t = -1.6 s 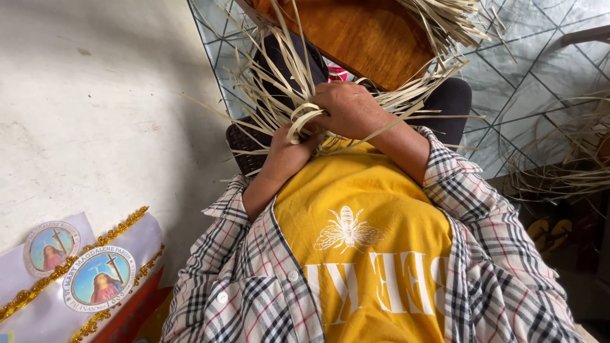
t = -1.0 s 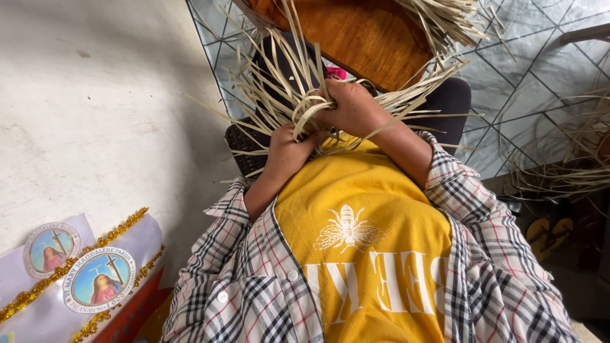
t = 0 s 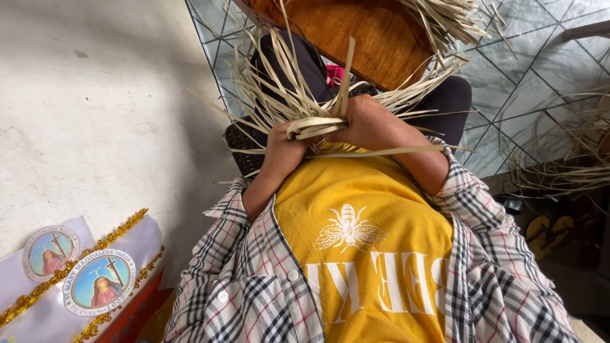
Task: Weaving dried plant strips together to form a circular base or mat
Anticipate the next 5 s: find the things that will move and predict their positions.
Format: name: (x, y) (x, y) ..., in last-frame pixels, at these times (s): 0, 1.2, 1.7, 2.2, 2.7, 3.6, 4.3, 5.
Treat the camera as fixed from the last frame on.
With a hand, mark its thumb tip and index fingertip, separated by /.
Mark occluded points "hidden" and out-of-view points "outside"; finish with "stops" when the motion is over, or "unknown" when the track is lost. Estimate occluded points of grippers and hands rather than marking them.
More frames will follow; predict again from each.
left hand: (319, 126)/(320, 129) (314, 127)/(316, 123) (311, 124)/(313, 127) (321, 127)/(314, 139) (328, 129)/(324, 131) (323, 128)/(320, 126) (325, 128)/(322, 128) (316, 121)/(312, 141)
right hand: (326, 140)/(333, 129) (320, 133)/(335, 128) (318, 124)/(323, 127) (316, 117)/(315, 115) (320, 116)/(315, 115) (320, 119)/(332, 104) (318, 123)/(322, 115) (318, 117)/(322, 107)

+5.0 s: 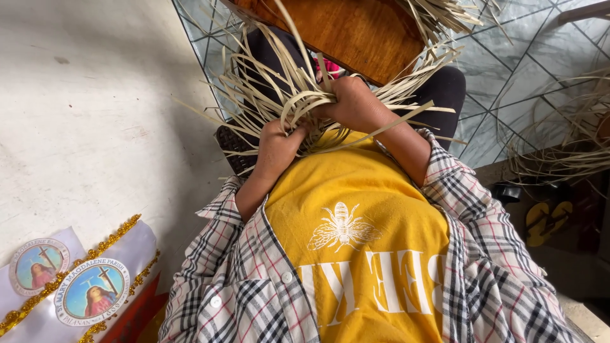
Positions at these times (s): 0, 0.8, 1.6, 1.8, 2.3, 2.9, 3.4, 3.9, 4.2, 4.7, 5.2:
woven piece of dried plant strips: (307, 119) (303, 120) (291, 115) (291, 115) (287, 115) (285, 106) (279, 106) (274, 111) (269, 110) (274, 108) (284, 116)
left hand: (307, 120)/(304, 140) (301, 121)/(304, 120) (288, 94)/(278, 113) (287, 94)/(281, 110) (287, 98)/(284, 106) (282, 91)/(279, 89) (279, 85)/(276, 99) (248, 27)/(247, 25) (171, 23)/(149, 16) (277, 136)/(271, 99) (290, 101)/(293, 112)
right hand: (309, 115)/(313, 105) (309, 107)/(310, 92) (294, 155)/(316, 145) (290, 168)/(311, 159) (303, 157)/(308, 152) (303, 143)/(309, 131) (307, 140)/(303, 135) (301, 150)/(306, 142) (309, 147)/(302, 134) (312, 135)/(315, 126) (398, 3)/(319, 56)

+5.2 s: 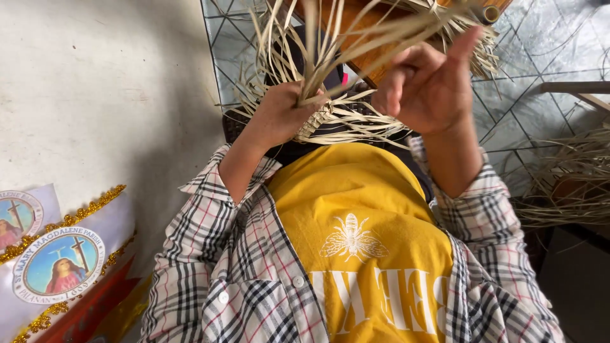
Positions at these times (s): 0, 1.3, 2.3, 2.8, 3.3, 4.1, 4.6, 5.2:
woven piece of dried plant strips: (314, 114) (308, 111) (311, 110) (314, 108) (334, 106) (327, 101) (329, 108) (315, 117)
black and yellow scissors: (479, 12) (479, 12) (479, 12) (479, 12) (479, 12) (481, 46) (482, 64) (536, 101)
left hand: (325, 102)/(322, 113) (288, 129)/(284, 128) (307, 156)/(291, 148) (296, 137)/(293, 135) (321, 106)/(326, 71) (330, 96)/(332, 83) (331, 101)/(330, 91) (323, 103)/(317, 98)
right hand: (478, 34)/(395, 64) (339, 66)/(340, 72) (338, 72)/(337, 74) (350, 91)/(347, 91) (360, 105)/(353, 83) outside (469, 54)/(479, 52) (552, 76)/(568, 68)

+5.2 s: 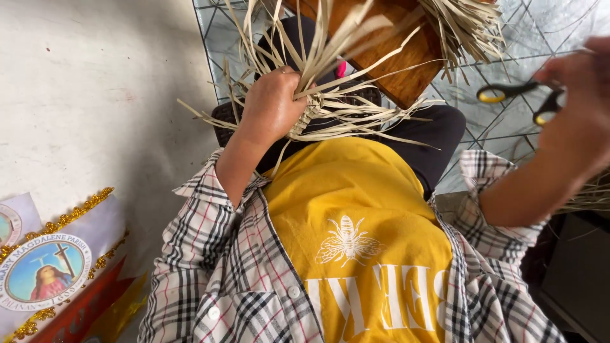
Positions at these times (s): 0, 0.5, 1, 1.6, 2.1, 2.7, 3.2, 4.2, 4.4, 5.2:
woven piece of dried plant strips: (303, 112) (308, 105) (310, 116) (311, 125) (311, 129) stops
black and yellow scissors: (532, 91) (381, 110) (369, 162) (372, 173) (372, 178) (374, 179) (372, 178) (398, 145) stops
left hand: (311, 98)/(304, 93) (305, 101)/(299, 96) (303, 108)/(302, 103) (296, 120)/(305, 108) (295, 123)/(304, 109) (296, 124)/(302, 110) (296, 124)/(301, 111) (294, 126)/(301, 111) (293, 126)/(302, 112) (298, 125)/(303, 114)
right hand: (554, 62)/(571, 52) (369, 111)/(369, 109) (327, 122)/(354, 128) (324, 132)/(328, 129) (322, 135)/(330, 132) (328, 129)/(339, 132) (324, 130)/(337, 129) (326, 130)/(335, 129) (324, 130)/(331, 126) (320, 129)/(338, 137)

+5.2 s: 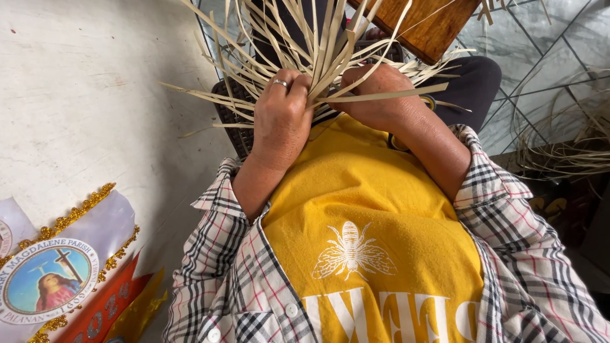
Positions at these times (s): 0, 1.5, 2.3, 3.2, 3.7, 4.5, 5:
woven piece of dried plant strips: (321, 100) (313, 97) (312, 89) (301, 87) (300, 80) (303, 78) (309, 71)
black and yellow scissors: (425, 104) (419, 98) (392, 126) (418, 84) hidden hidden hidden
left hand: (303, 96)/(307, 81) (308, 83)/(303, 84) (301, 79)/(299, 75) (300, 127)/(295, 113) (316, 107)/(316, 76) (311, 90)/(310, 71) (311, 92)/(311, 75)
right hand: (328, 97)/(350, 106) (330, 93)/(347, 98) (333, 80)/(341, 83) (329, 80)/(339, 76) (333, 77)/(341, 75) (334, 74)/(343, 76) outside

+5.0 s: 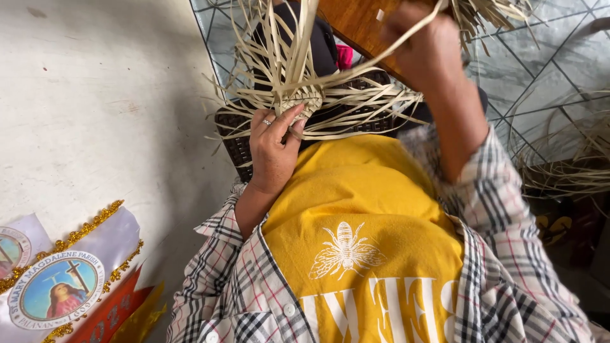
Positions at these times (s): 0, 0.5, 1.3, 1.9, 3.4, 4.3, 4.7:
woven piece of dried plant strips: (300, 102) (302, 104) (300, 106) (287, 110) (313, 110) stops
left hand: (302, 120)/(301, 106) (304, 122)/(305, 105) (311, 121)/(307, 105) (293, 132)/(294, 122) (312, 124)/(313, 111) (311, 123)/(313, 109) (311, 123)/(307, 106)

